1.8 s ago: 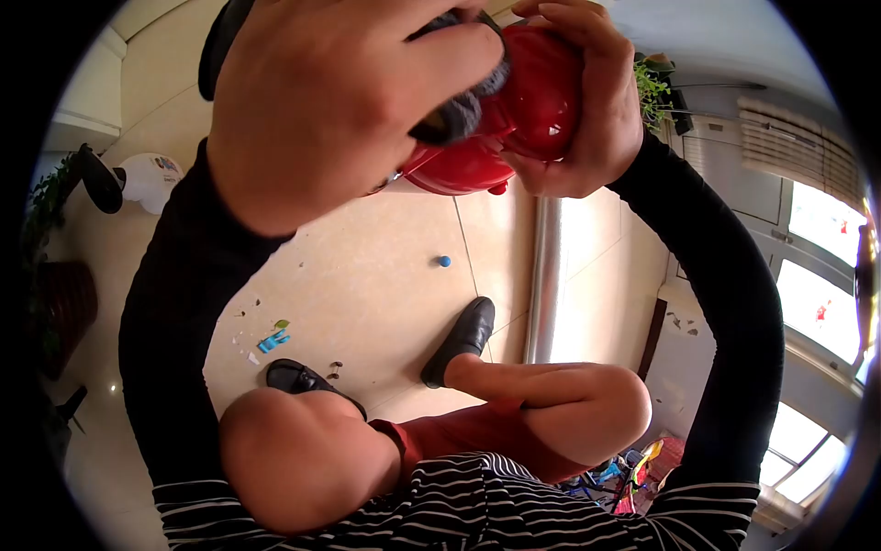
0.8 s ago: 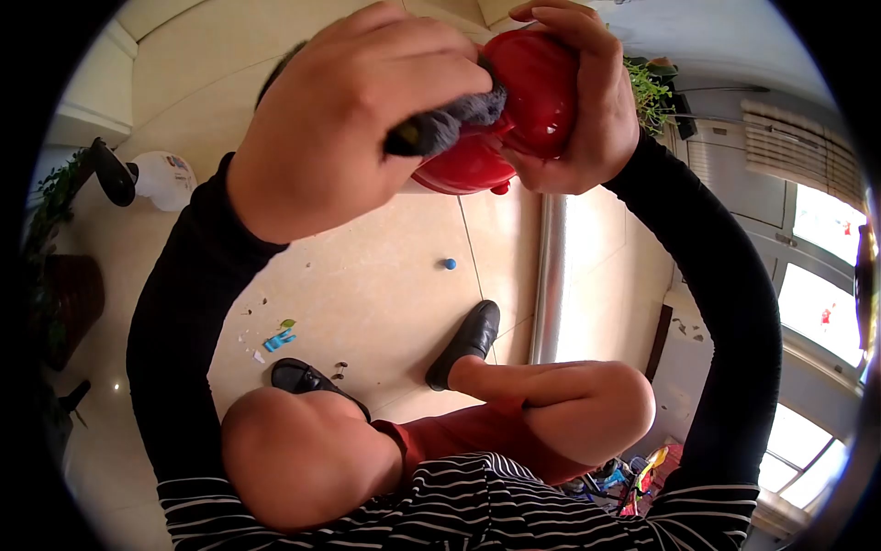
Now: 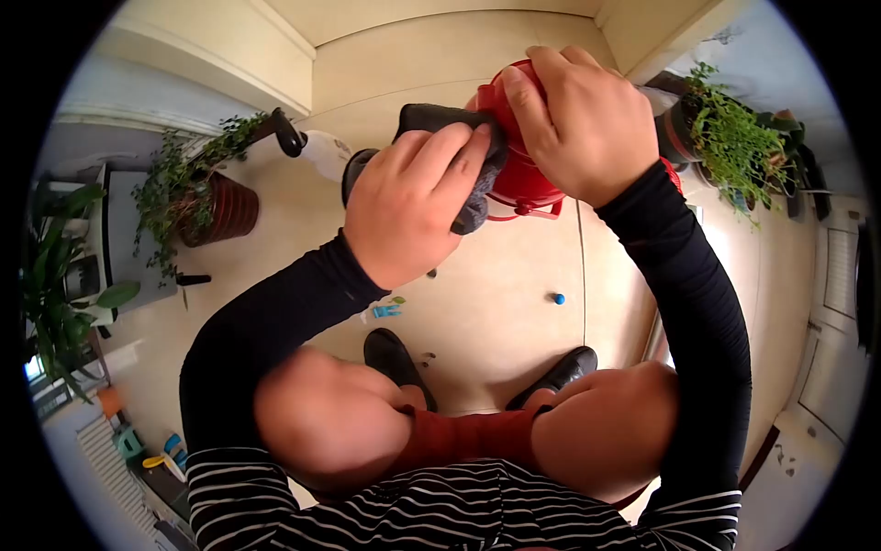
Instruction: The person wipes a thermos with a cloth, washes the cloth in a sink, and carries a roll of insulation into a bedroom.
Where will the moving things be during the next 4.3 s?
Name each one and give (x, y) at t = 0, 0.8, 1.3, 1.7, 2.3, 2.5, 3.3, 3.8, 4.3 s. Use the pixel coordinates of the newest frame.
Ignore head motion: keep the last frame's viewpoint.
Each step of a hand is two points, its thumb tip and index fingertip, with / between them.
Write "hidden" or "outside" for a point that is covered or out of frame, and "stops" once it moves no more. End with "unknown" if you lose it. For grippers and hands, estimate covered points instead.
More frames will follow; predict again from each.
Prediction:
gray and yellow cloth: (461, 152) (454, 150) (455, 174) (434, 126) (552, 154) (556, 144) (592, 214) (390, 83) (571, 191)
red thermos: (520, 154) (505, 154) (495, 130) (553, 150) (594, 148) (595, 142) (619, 165) (585, 152) (624, 177)
left hand: (446, 198)/(485, 136) (435, 173)/(474, 121) (546, 234)/(569, 207) (436, 137)/(452, 55) (526, 197)/(588, 144) (526, 211)/(593, 153) (639, 125)/(607, 89) (411, 31)/(381, 39) (546, 207)/(588, 159)
right hand: (517, 85)/(537, 88) (519, 78)/(532, 79) (540, 91)/(513, 66) (547, 22)/(535, 76) (564, 13)/(515, 58) (575, 10)/(513, 59) (632, 31)/(545, 59) (635, 33)/(551, 51) (695, 76)/(628, 80)

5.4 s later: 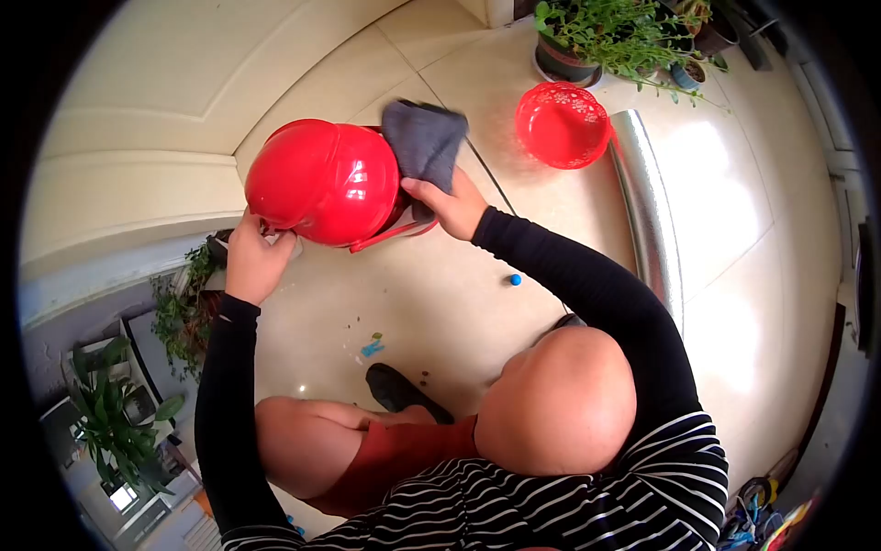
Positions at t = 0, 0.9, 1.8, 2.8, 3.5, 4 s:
gray and yellow cloth: (424, 142) (417, 173) (518, 246) (310, 359) (342, 349) (384, 435)
red thermos: (337, 186) (346, 182) (354, 193) stops
left hand: (290, 230)/(278, 208) (283, 235)/(279, 220) (339, 351)/(332, 315) (333, 448)/(274, 350) (301, 413)/(286, 366) (365, 485)/(354, 442)
right hand: (407, 184)/(405, 166) (407, 215)/(395, 188) (531, 247)/(517, 228) (310, 400)/(350, 330) (362, 418)/(395, 347) (418, 475)/(427, 438)

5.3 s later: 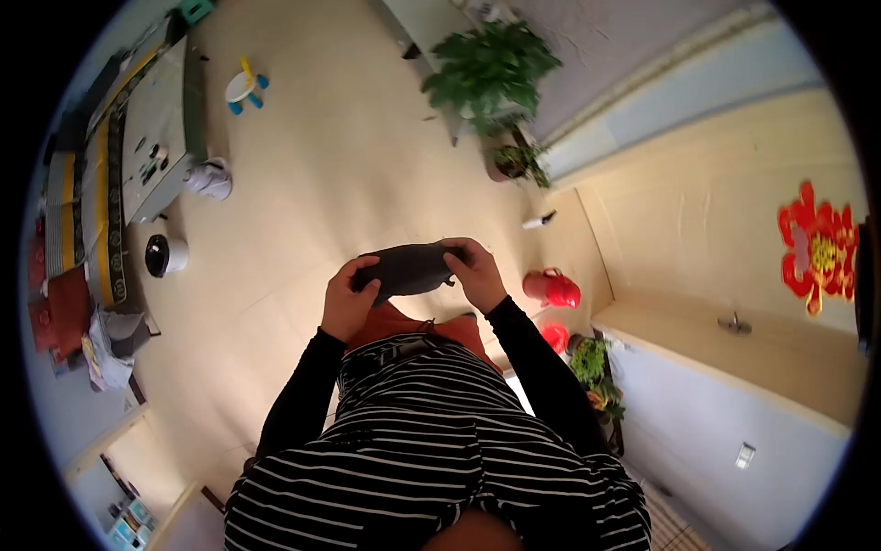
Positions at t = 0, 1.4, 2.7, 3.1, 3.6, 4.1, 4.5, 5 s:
gray and yellow cloth: (409, 269) outside outside outside hidden hidden hidden hidden
left hand: (376, 281)/(376, 261) (210, 9)/(211, 7) outside outside unknown
right hand: (447, 257)/(445, 241) outside outside outside unknown

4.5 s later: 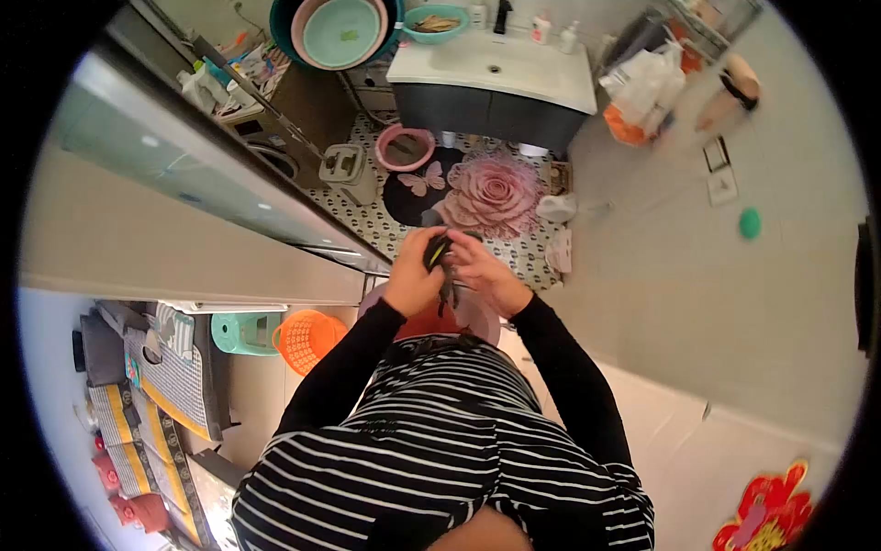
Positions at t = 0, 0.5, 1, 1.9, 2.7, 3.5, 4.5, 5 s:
gray and yellow cloth: (439, 258) (530, 112) (493, 47) (500, 55) (499, 51) (506, 60) (499, 61) (487, 51)
left hand: (437, 264)/(440, 231) (516, 101)/(524, 93) (482, 44)/(477, 41) (497, 54)/(494, 54) (493, 47)/(496, 47) (496, 57)/(491, 62) (499, 50)/(496, 58) (475, 37)/(480, 44)
right hand: (463, 267)/(448, 234) (530, 129)/(540, 93) (501, 46)/(493, 44) (499, 8)/(504, 3) (507, 47)/(501, 48) (507, 48)/(504, 50) (505, 49)/(498, 53) (494, 43)/(491, 50)

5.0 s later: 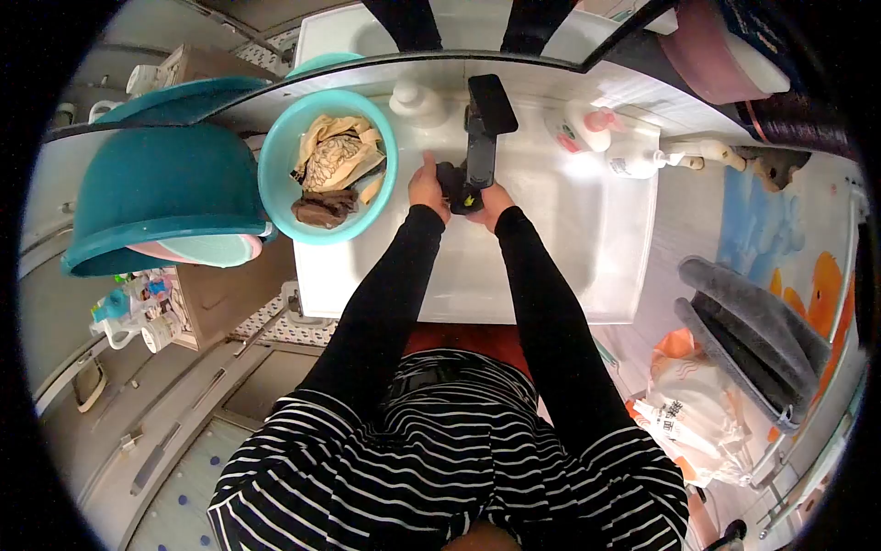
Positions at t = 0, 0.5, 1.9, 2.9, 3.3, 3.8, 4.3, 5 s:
gray and yellow cloth: (458, 190) (492, 183) (490, 186) (483, 191) (474, 190) (487, 198) (474, 197) (451, 197)
left hand: (428, 154)/(443, 163) (481, 195)/(462, 165) (474, 169)/(472, 163) (482, 173)/(470, 179) (460, 169)/(458, 168) (478, 161)/(487, 169) (455, 152)/(465, 169) (442, 181)/(453, 166)
right hand: (473, 168)/(467, 168) (510, 158)/(492, 159) (495, 178)/(499, 166) (484, 171)/(481, 166) (485, 162)/(481, 165) (491, 165)/(491, 169) (488, 162)/(479, 165) (476, 166)/(462, 161)

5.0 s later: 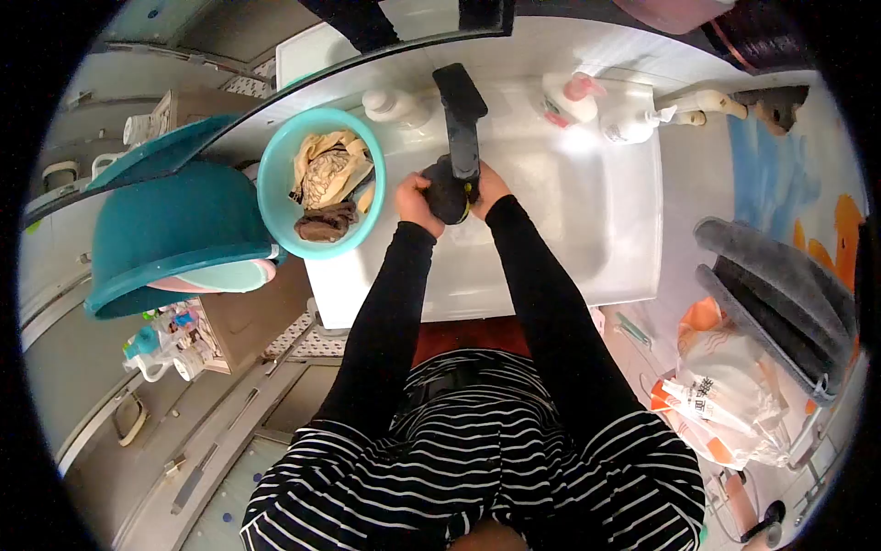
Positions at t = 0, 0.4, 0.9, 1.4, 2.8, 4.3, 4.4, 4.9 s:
gray and yellow cloth: (446, 193) (459, 197) (495, 180) (488, 190) (475, 192) (465, 185) (470, 186) (484, 165)
left hand: (432, 178)/(441, 162) (445, 166)/(450, 179) (468, 181)/(480, 183) (451, 177)/(459, 160) (467, 159)/(460, 167) (430, 156)/(433, 161) (442, 161)/(441, 162) (475, 158)/(466, 164)
right hand: (466, 157)/(452, 155) (463, 182)/(461, 167) (519, 145)/(517, 158) (510, 175)/(507, 170) (469, 163)/(467, 165) (501, 160)/(480, 156) (489, 159)/(471, 156) (475, 153)/(467, 156)

